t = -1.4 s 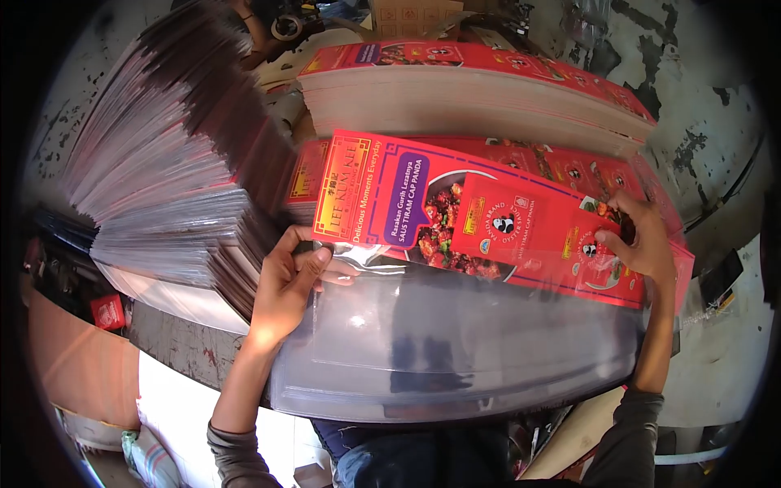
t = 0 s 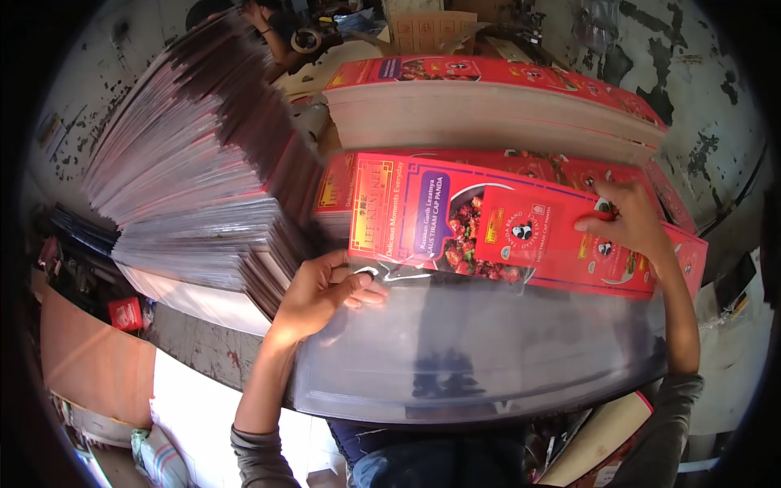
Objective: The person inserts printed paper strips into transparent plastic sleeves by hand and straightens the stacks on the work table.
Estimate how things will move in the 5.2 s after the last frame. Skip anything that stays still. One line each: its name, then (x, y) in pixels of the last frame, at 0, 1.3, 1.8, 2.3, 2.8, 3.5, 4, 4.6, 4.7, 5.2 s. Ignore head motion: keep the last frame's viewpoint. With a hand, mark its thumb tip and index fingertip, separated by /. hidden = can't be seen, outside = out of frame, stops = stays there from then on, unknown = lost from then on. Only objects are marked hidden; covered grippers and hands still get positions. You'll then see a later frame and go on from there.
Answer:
red printed paper strip: (543, 232) (564, 260) (574, 245) (540, 242) (522, 241) (538, 224) stops
transparent plastic sleeve: (506, 320) (512, 337) (515, 341) (500, 330) (490, 325) (499, 322) stops
left hand: (369, 275)/(373, 264) (358, 257)/(355, 251) (356, 271)/(354, 265) (357, 262)/(368, 259) (359, 264)/(368, 263) (359, 263)/(370, 265) (357, 260)/(372, 260) stops
right hand: (575, 229)/(604, 204) (441, 213)/(492, 187) (440, 200)/(488, 159) (438, 199)/(473, 153) (439, 207)/(445, 143) (459, 185)/(478, 135) (448, 194)/(476, 148) (454, 191)/(478, 147) stops

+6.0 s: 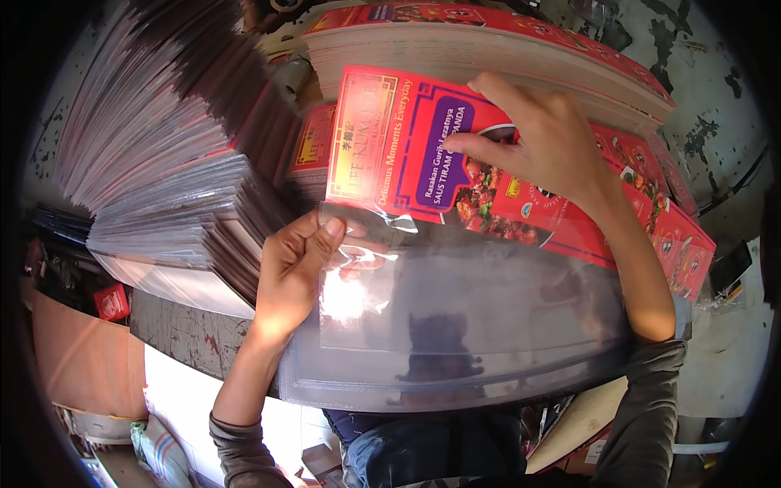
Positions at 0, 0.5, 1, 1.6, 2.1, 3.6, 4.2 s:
red printed paper strip: (547, 192) (549, 193) (551, 195) (553, 208) (548, 240) (536, 266) (531, 286)
transparent plastic sleeve: (500, 295) (502, 296) (507, 295) (514, 291) (514, 290) (535, 290) (532, 301)
left hand: (335, 220)/(360, 230) (336, 219)/(359, 231) (336, 222)/(356, 233) (330, 216)/(357, 221) (315, 213)/(346, 230) (395, 280)/(380, 213) (390, 282)/(370, 224)
right hand: (459, 154)/(479, 97) (451, 151)/(481, 101) (446, 157)/(478, 111) (449, 170)/(477, 124) (436, 238)/(460, 181) (619, 260)/(639, 223) (611, 269)/(638, 231)

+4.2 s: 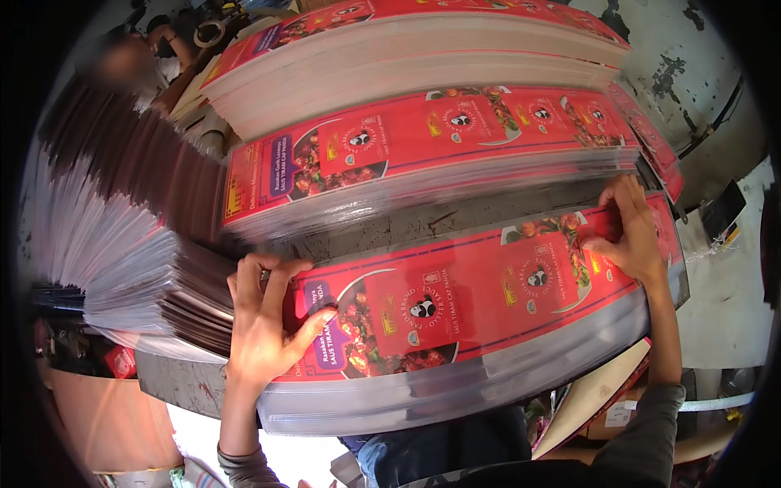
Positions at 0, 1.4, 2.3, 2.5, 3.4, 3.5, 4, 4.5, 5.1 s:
red printed paper strip: (476, 295) (467, 313) (471, 320) (467, 321) (468, 329) (473, 250) (417, 131) (421, 135) (397, 133)
transparent plastic sleeve: (478, 311) (466, 311) (471, 316) (467, 317) (468, 325) (473, 245) (417, 130) (421, 134) (396, 131)
left hand: (329, 315)/(296, 265) (286, 280)/(276, 280) (275, 280)/(266, 282) (273, 282)/(263, 284) (244, 283)/(218, 280) (218, 293)/(186, 288) (299, 293)/(286, 271) (301, 290)/(281, 256) (302, 293)/(288, 266)
right hand: (578, 252)/(606, 202) (634, 222)/(650, 211) (651, 183)/(654, 192) (656, 182)/(658, 192) (627, 211)/(638, 217) (641, 183)/(648, 197) (523, 68)/(539, 73) (494, 110)/(527, 105) (448, 192)/(450, 112)

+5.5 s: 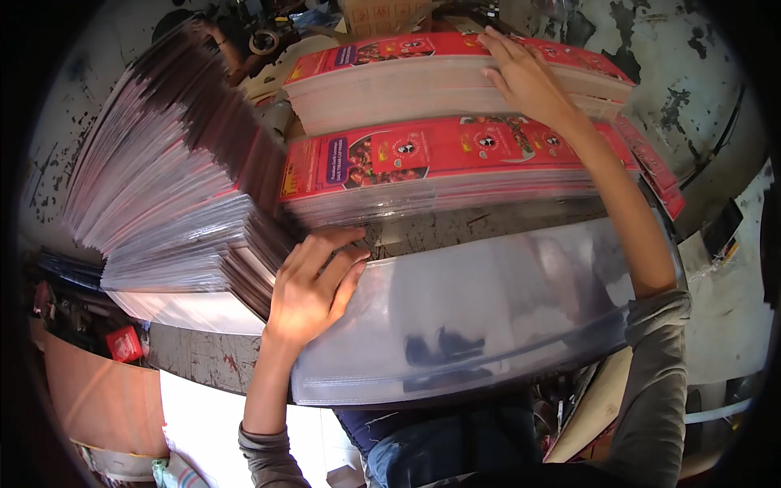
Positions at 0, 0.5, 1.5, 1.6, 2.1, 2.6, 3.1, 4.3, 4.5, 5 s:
red printed paper strip: (451, 44) (459, 47) (506, 149) (512, 171) (508, 187) (509, 206) (524, 211) (525, 118) (488, 58) (230, 41)
left hand: (355, 266)/(358, 254) (361, 273)/(362, 265) (237, 232)/(310, 201) (255, 237)/(296, 209) (260, 230)/(282, 204) (259, 229)/(281, 200) (294, 239)/(305, 205) (379, 292)/(370, 266) (368, 287)/(369, 274) (367, 290)/(372, 283)
right hand: (489, 65)/(488, 39) (495, 66)/(494, 53) (575, 167)/(581, 177) (583, 193)/(589, 206) (552, 242)/(581, 211) (605, 199)/(609, 160) (579, 198)/(616, 160) (615, 142)/(637, 137) (600, 75)/(619, 83) outside

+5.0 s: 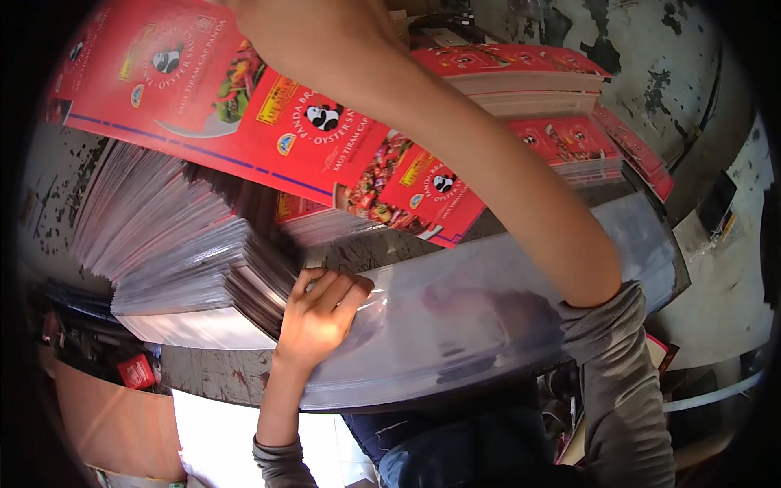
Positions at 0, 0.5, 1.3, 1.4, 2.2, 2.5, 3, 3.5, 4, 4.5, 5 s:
red printed paper strip: (214, 88) (228, 103) (516, 178) (507, 182) (492, 195) (492, 198) (472, 211) (492, 191) (513, 196) (511, 193) (510, 190)
transparent plastic sleeve: (482, 305) (467, 313) (447, 314) (448, 307) (446, 274) (445, 280) (461, 280) (454, 282) (463, 283) (458, 276) (449, 272)
left hand: (358, 298)/(361, 291) (345, 298)/(355, 280) (368, 317)/(353, 296) (358, 298)/(343, 286) (307, 246)/(309, 240) (304, 246)/(321, 244) (305, 239)/(321, 234) (293, 248)/(310, 251) (348, 285)/(338, 246) (337, 273)/(346, 267) (324, 262)/(334, 268)
right hand: outside/(264, 3) (324, 59)/(367, 79) (564, 150)/(582, 154) (560, 148)/(579, 152) (538, 169)/(566, 161) (541, 173)/(565, 161) (491, 213)/(495, 171) (460, 178)/(490, 145) (500, 174)/(525, 146) (501, 172)/(527, 145) (497, 167)/(537, 143)

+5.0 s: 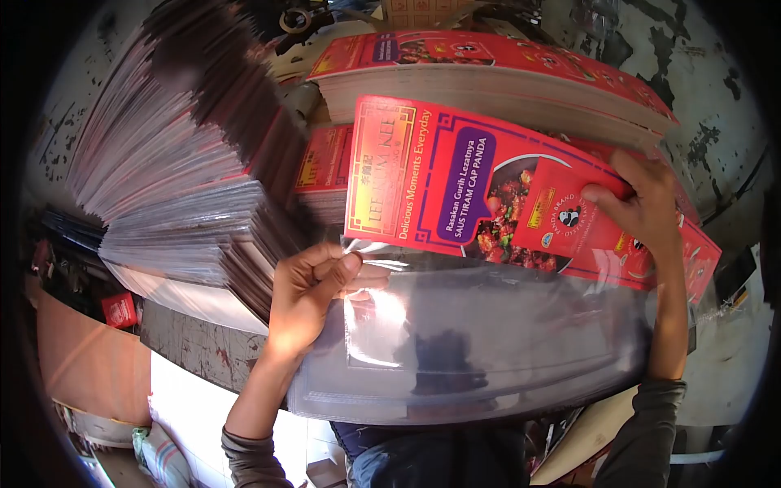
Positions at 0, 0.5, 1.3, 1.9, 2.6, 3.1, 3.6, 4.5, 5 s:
red printed paper strip: (583, 223) (583, 228) (576, 257) (572, 284) (531, 294) (528, 291) (527, 301) (526, 314) (527, 322)
transparent plastic sleeve: (519, 315) (520, 319) (526, 317) (533, 323) (527, 328) (522, 322) stops
left hand: (351, 256)/(361, 264) (351, 255)/(364, 259) (348, 257)/(365, 266) (335, 246)/(352, 254) (410, 321)/(397, 250) (406, 323)/(396, 246) (403, 315)/(395, 247) (373, 263)/(364, 259) (374, 275)/(356, 268)
right hand: (577, 193)/(623, 181) (579, 199)/(627, 189) (564, 229)/(599, 212) (544, 263)/(579, 242) (586, 305)/(596, 252) (579, 294)/(600, 244) (581, 299)/(604, 258) (582, 308)/(608, 260) (591, 283)/(620, 269)

